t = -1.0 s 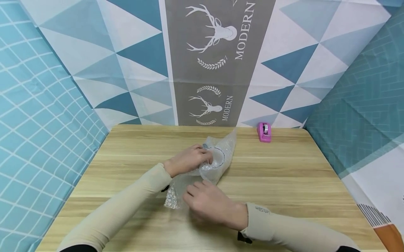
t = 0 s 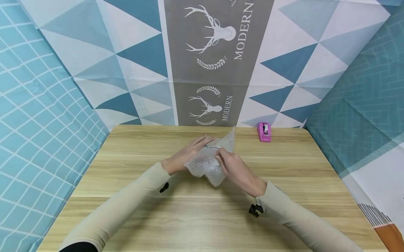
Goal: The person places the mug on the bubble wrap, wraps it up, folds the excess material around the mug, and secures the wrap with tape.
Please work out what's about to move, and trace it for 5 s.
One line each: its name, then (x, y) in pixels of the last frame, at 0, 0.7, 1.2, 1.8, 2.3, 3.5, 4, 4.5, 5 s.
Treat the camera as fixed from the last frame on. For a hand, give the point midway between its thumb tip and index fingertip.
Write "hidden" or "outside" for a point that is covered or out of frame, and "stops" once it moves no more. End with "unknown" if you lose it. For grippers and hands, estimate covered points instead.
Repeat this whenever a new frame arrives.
left hand: (208, 156) (198, 164) (199, 154) (200, 150) (208, 171) (208, 171) (207, 175) stops
right hand: (212, 158) (212, 156) (215, 153) (217, 156) (217, 157) (210, 170) (209, 174) (213, 164) (240, 134)

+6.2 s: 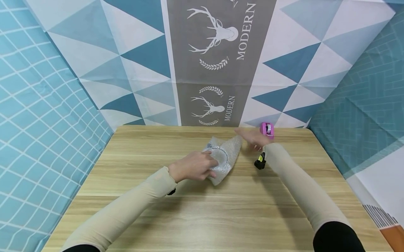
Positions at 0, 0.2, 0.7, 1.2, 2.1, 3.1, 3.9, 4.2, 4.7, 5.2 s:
left hand: (209, 175) (209, 175) (210, 175) (209, 175) (212, 173) (214, 172) (215, 171) stops
right hand: (239, 136) (238, 139) (240, 132) (238, 131) (219, 150) (217, 151) (215, 151) (215, 152) (216, 157) (216, 158)

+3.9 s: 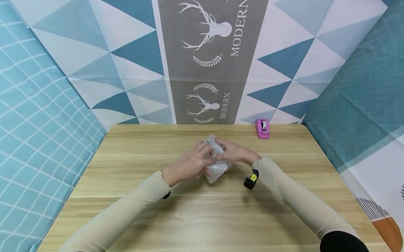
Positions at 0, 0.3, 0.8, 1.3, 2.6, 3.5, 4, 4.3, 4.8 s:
right hand: (211, 149) (211, 150) (211, 155) (211, 156) (218, 157) (221, 158) (220, 162) (221, 161) (248, 141)

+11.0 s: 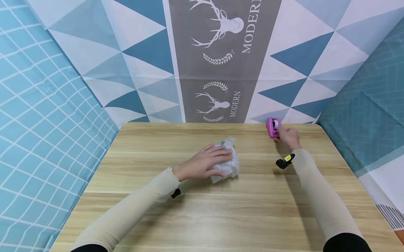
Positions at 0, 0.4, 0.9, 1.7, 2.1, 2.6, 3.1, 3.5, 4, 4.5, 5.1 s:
right hand: (277, 128) (277, 130) (279, 130) (280, 129) (281, 130) (279, 132) (278, 133) (278, 133) (276, 137) (274, 138) (275, 141)

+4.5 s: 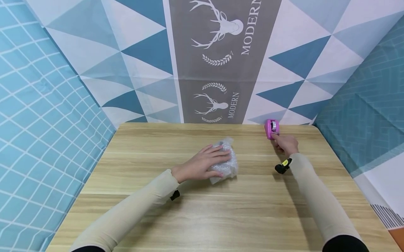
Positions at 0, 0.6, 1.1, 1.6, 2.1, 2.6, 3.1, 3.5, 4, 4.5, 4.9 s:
piece of clear tape: hidden (273, 139) (272, 141) (255, 153) (240, 156) (227, 162) (225, 163) (225, 163) (226, 163) (229, 160) (231, 157)
right hand: (272, 139) (273, 142) (273, 144) (256, 155) (242, 162) (231, 169) (230, 169) (228, 170) (227, 168) (230, 165) (234, 162)

